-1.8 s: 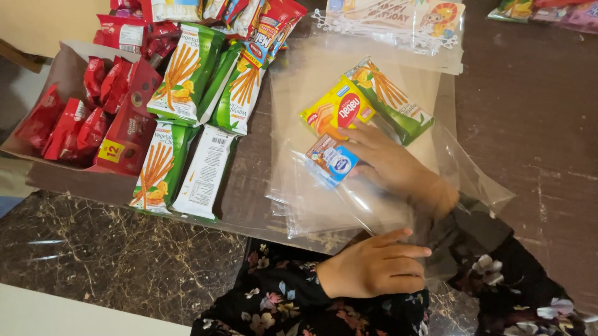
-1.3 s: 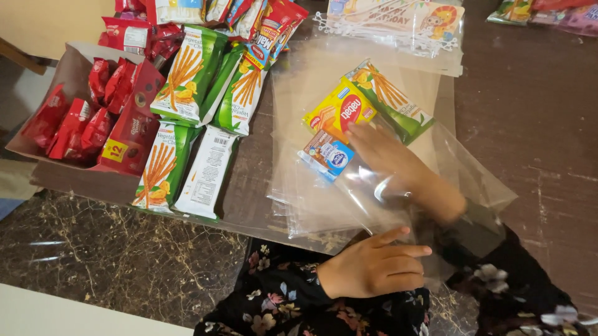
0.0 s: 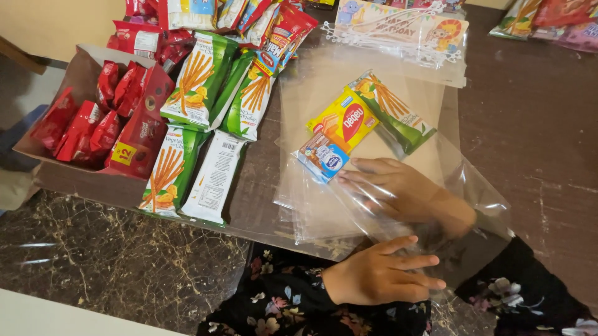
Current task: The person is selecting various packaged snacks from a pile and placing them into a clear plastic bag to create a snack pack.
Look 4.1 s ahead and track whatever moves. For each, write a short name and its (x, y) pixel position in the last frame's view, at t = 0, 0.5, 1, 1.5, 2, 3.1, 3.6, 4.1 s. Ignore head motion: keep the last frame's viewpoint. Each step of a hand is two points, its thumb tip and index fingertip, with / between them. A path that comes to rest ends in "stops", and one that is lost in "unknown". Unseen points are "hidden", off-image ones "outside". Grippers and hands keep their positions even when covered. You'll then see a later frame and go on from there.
small blue and brown milk carton: (322, 158) (319, 157) (318, 155) (313, 151) (312, 149) (309, 154) stops
right hand: (363, 201)/(344, 181) (354, 208)/(334, 188) (355, 200)/(336, 178) (351, 197)/(329, 176) (347, 200)/(332, 170) (358, 184)/(346, 160) (354, 183)/(344, 158) (336, 154)/(336, 117)

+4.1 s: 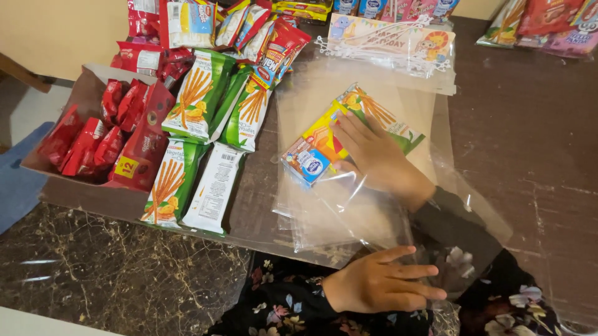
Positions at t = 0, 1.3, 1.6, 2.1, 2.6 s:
right hand: (334, 162)/(332, 126) (341, 172)/(334, 135) (341, 169)/(334, 141) (362, 165)/(369, 129) (368, 167)/(368, 131)

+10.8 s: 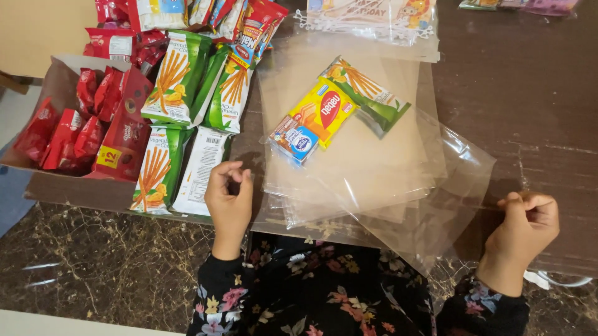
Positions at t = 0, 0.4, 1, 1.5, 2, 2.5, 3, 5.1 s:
left hand: (245, 172)/(243, 166) (315, 172)/(308, 139) (318, 174)/(326, 149) (332, 204)/(334, 167) (303, 234)/(299, 232) (258, 223)/(259, 223) (190, 152)/(186, 137) outside
right hand: (514, 195)/(522, 208) (508, 188)/(518, 202) (491, 186)/(498, 194) (488, 185)/(493, 191) (482, 183)/(490, 186) (493, 184)/(485, 185) (487, 183)/(482, 184) unknown

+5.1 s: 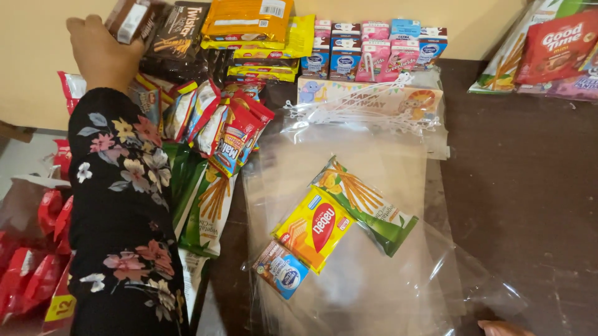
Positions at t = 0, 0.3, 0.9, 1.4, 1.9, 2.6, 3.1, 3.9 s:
dark brown Twister snack pack: (133, 21) (74, 14) (166, 173) outside outside outside outside outside
left hand: (137, 38)/(104, 28) outside/(85, 14) (81, 188)/(195, 146) outside outside outside outside outside

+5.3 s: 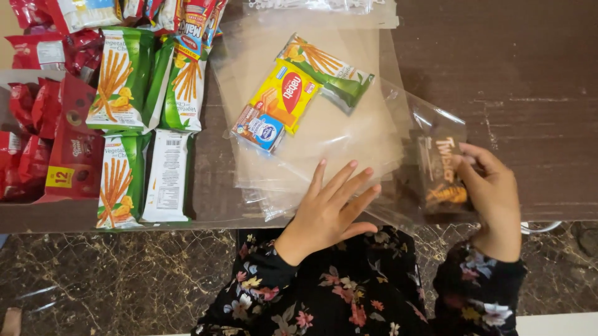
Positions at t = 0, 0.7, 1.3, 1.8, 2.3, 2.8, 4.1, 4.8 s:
clear plastic bag: (350, 138) (333, 140) (326, 140) (308, 138) (310, 141) (316, 144) (313, 150) (330, 149)
dark brown Twister snack pack: (444, 175) (387, 151) (332, 144) (313, 134) (316, 128) stops
left hand: (380, 230)/(379, 187) (362, 195)/(367, 199) (361, 200)/(359, 206) (358, 200)/(357, 209) (360, 202)/(356, 211) (361, 204)/(357, 213) (354, 207)/(351, 219) (360, 209)/(352, 220)
right hand: (455, 162)/(452, 149) (405, 167)/(388, 155) (357, 161)/(335, 147) (326, 149)/(309, 141) (326, 144)/(308, 125) (320, 160)/(302, 130) (323, 159)/(305, 137) (361, 162)/(348, 118)

